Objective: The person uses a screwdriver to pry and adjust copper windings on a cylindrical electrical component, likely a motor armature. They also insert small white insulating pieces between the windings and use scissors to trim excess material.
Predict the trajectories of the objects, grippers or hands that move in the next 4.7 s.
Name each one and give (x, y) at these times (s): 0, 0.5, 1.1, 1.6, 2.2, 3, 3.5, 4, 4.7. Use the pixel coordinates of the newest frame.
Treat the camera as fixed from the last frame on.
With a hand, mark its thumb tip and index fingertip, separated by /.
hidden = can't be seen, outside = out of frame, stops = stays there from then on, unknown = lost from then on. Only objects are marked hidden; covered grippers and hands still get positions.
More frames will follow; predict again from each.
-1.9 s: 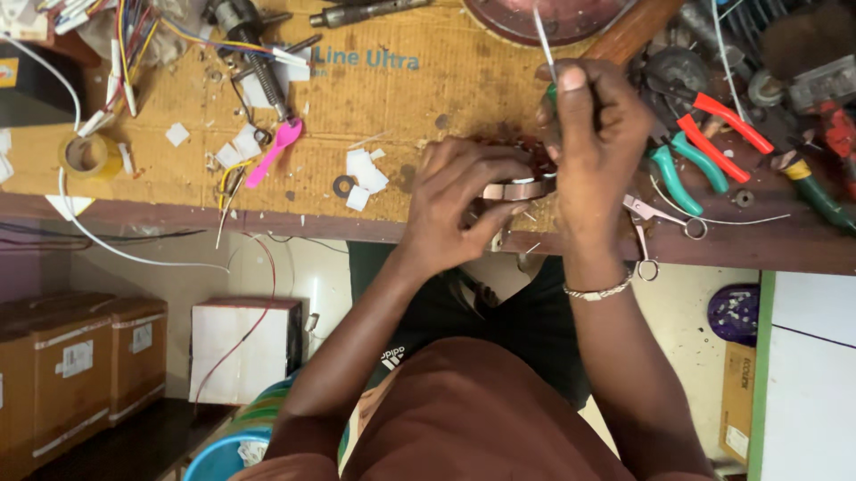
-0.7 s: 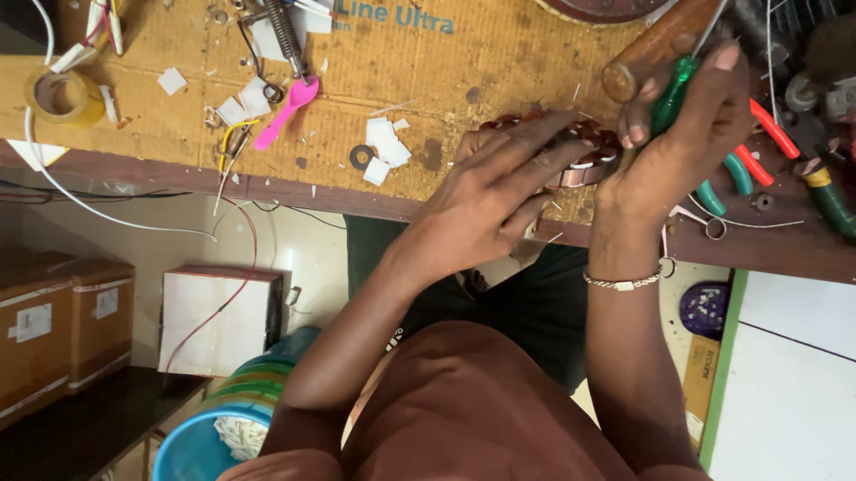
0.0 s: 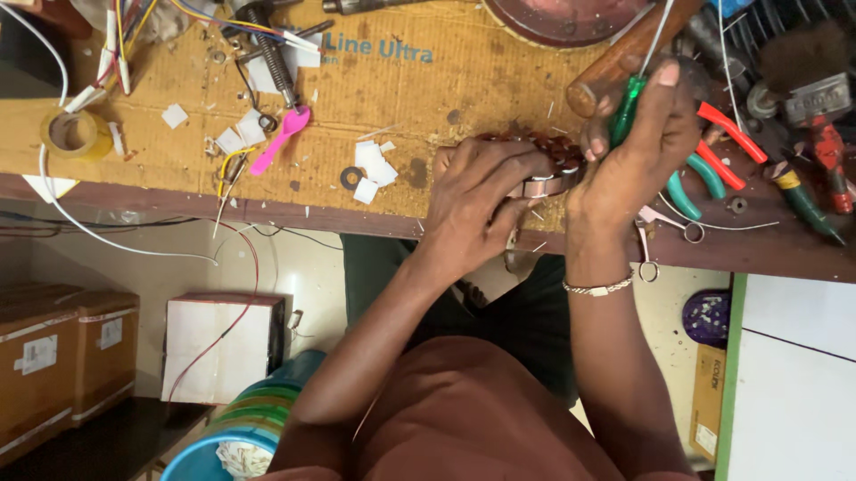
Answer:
copper-wound motor stator with shaft: (532, 170) (545, 178) (528, 169) (501, 151) (512, 155) (519, 150) (521, 151) (527, 149) (502, 163)
green-handled screwdriver: (634, 91) (645, 151) (629, 234) (579, 235) (535, 224) (536, 205) (538, 204) (516, 191) (529, 208)
left hand: (521, 201)/(541, 161) (526, 219)/(558, 154) (483, 185)/(522, 116) (525, 201)/(461, 141) (477, 202)/(465, 142) (496, 215)/(492, 152) (498, 215)/(495, 160) (498, 211)/(496, 172) (430, 184)/(456, 171)
right hand: (675, 71)/(626, 78) (699, 139)/(646, 132) (646, 234)/(615, 227) (588, 226)/(571, 209) (534, 231)/(530, 206) (534, 212)/(528, 218) (549, 217)/(528, 201) (519, 208)/(511, 188) (534, 219)/(525, 201)

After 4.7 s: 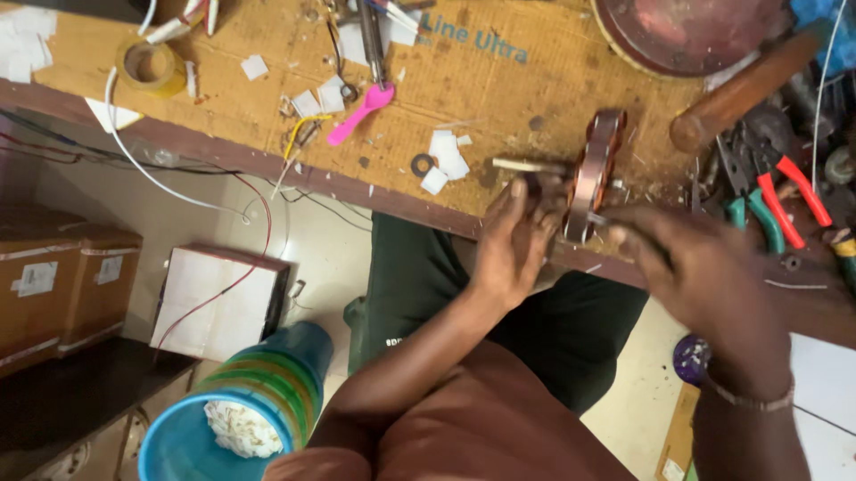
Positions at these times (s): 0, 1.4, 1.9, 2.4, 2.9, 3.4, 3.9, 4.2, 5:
copper-wound motor stator with shaft: (594, 174) hidden (573, 153) (545, 90) (487, 55) (435, 52) (632, 107) (569, 85) outside
green-handled screwdriver: (609, 223) (665, 149) stops
silver scissors: (695, 191) (702, 259) hidden hidden hidden hidden hidden hidden hidden
right hand: (623, 236)/(613, 216) (702, 321)/(689, 318) (623, 256)/(618, 243) (589, 238)/(584, 232) (613, 230)/(602, 225) (628, 205)/(617, 199) (558, 197)/(552, 192) (581, 200)/(574, 195) (597, 251)/(590, 253)

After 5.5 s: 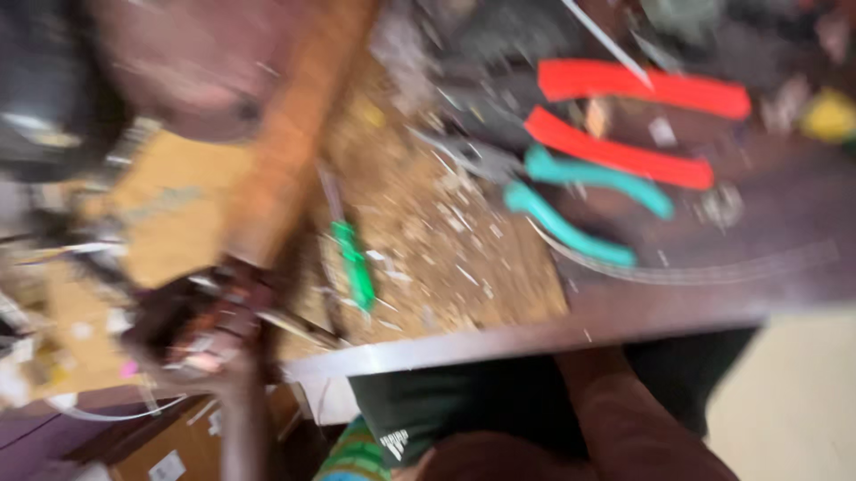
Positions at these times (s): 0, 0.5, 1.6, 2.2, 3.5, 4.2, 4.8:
copper-wound motor stator with shaft: (221, 321) (260, 289) (388, 219) stops
small white insulating piece: hidden hidden hidden (417, 298) (380, 364) (373, 392) (367, 417)
left hand: (155, 358)/(178, 294) (264, 293)/(211, 279) (322, 322)/(278, 292) (370, 352)/(362, 317) (374, 383)/(358, 376) (361, 406)/(350, 394) (369, 414)/(372, 400)
right hand: (508, 260)/(513, 255) (474, 254)/(475, 248) (440, 357)/(441, 341) (424, 310)/(427, 284) (396, 358)/(398, 350) (394, 388)/(387, 379) (364, 430)/(359, 434)

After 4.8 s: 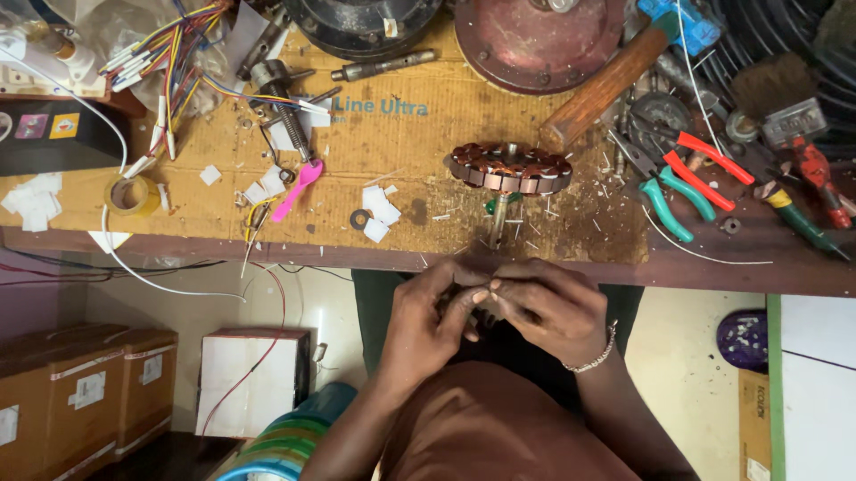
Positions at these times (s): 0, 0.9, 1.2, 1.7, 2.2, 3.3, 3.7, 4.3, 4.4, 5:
copper-wound motor stator with shaft: (510, 170) (510, 170) (510, 170) (510, 170) (508, 186) (508, 188) (502, 187) (509, 194) (510, 193) (519, 183)
small white insulating piece: (490, 289) (505, 275) (525, 305) (587, 287) (551, 199) (518, 191) stops
left hand: (477, 294)/(482, 285) (497, 286)/(492, 272) (513, 317)/(519, 300) (527, 253)/(545, 186) (519, 219)/(525, 127) (501, 205)/(520, 160) (502, 198)/(510, 167) (509, 205)/(519, 160) (507, 205)/(520, 161) (498, 203)/(510, 170)
right hand: (491, 294)/(505, 286) (511, 282)/(517, 270) (533, 297)/(535, 296) (594, 289)/(599, 277) (569, 195)/(578, 196) (536, 193)/(536, 193) (540, 196)/(531, 188) (529, 204)/(530, 192) (533, 208)/(527, 192) (543, 216)/(524, 193)

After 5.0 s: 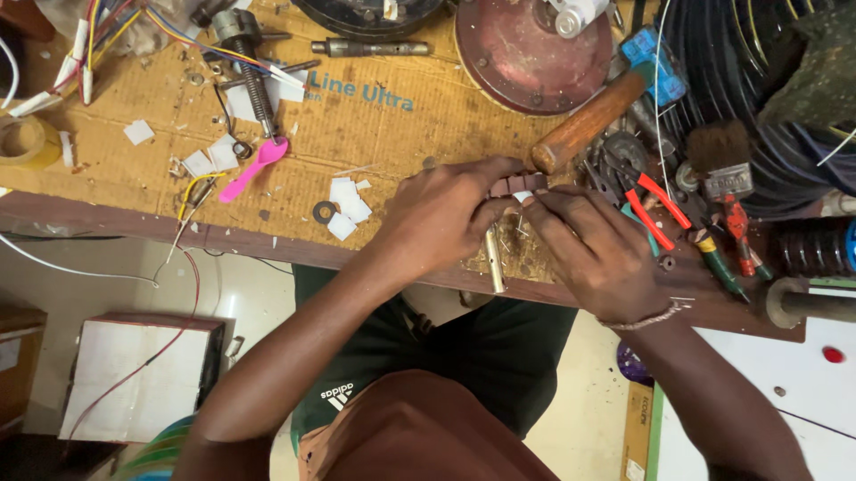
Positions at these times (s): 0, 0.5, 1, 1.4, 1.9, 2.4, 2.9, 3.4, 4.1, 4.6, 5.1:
copper-wound motor stator with shaft: (506, 187) (485, 193) (492, 201) (489, 203) (487, 241) (498, 234) (514, 225) (523, 208) (572, 207) (523, 184) (519, 204)
green-handled screwdriver: hidden hidden hidden hidden hidden hidden hidden hidden hidden (634, 209) (584, 177)
small white insulating piece: (522, 196) (521, 204) (517, 206) (515, 205) (495, 249) (495, 259) (499, 257) hidden hidden hidden hidden
left hand: (498, 207)/(515, 175) (494, 213)/(516, 180) (499, 216)/(514, 187) (502, 216)/(509, 186) (478, 260)/(498, 209) (491, 264)/(480, 217) (495, 256)/(482, 220) (497, 253)/(485, 220) (482, 232)/(488, 198) (464, 180)/(459, 136) (472, 203)/(470, 154)
right hand: (543, 227)/(533, 202) (552, 236)/(530, 209) (529, 214)/(524, 210) (533, 216)/(528, 209) (492, 248)/(520, 210) (506, 258)/(503, 217) (508, 251)/(507, 216) (508, 249)/(508, 217) (554, 221)/(552, 203) (611, 226)/(631, 201) (578, 185)/(583, 166)

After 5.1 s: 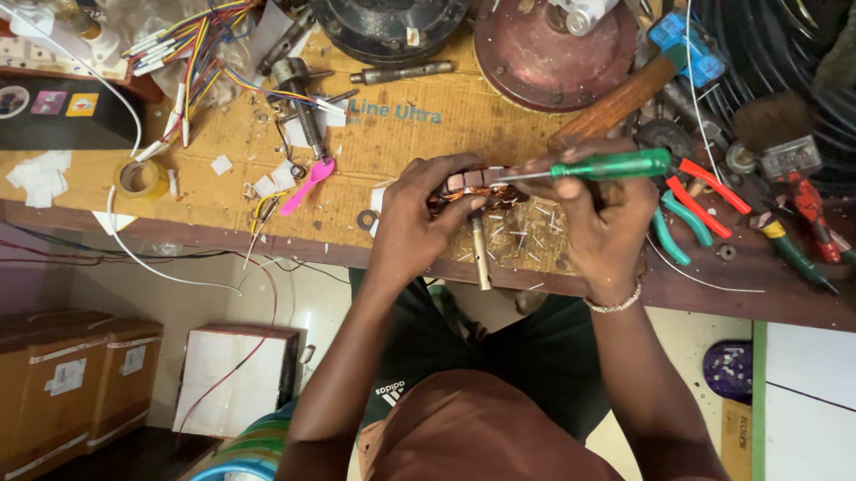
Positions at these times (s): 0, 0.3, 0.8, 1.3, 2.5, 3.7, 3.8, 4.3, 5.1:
copper-wound motor stator with shaft: (477, 186) (473, 186) (478, 185) (487, 190) (490, 192) (497, 190) (496, 186) (488, 197) (474, 200)
green-handled screwdriver: (582, 170) (569, 169) (547, 154) (563, 176) (555, 212) (554, 219) (565, 201) (553, 183) (669, 173)
left hand: (479, 203)/(473, 159) (480, 202)/(473, 159) (483, 202)/(479, 156) (494, 205)/(494, 160) (494, 208)/(500, 164) (493, 208)/(510, 159) (492, 210)/(509, 161) (495, 210)/(507, 169) (468, 222)/(474, 172)
right hand: (561, 174)/(571, 159) (546, 173)/(554, 161) (534, 177)/(532, 147) (549, 189)/(557, 171) (540, 209)/(547, 191) (540, 212)/(559, 192) (549, 209)/(562, 189) (536, 194)/(539, 165) (642, 190)/(645, 166)

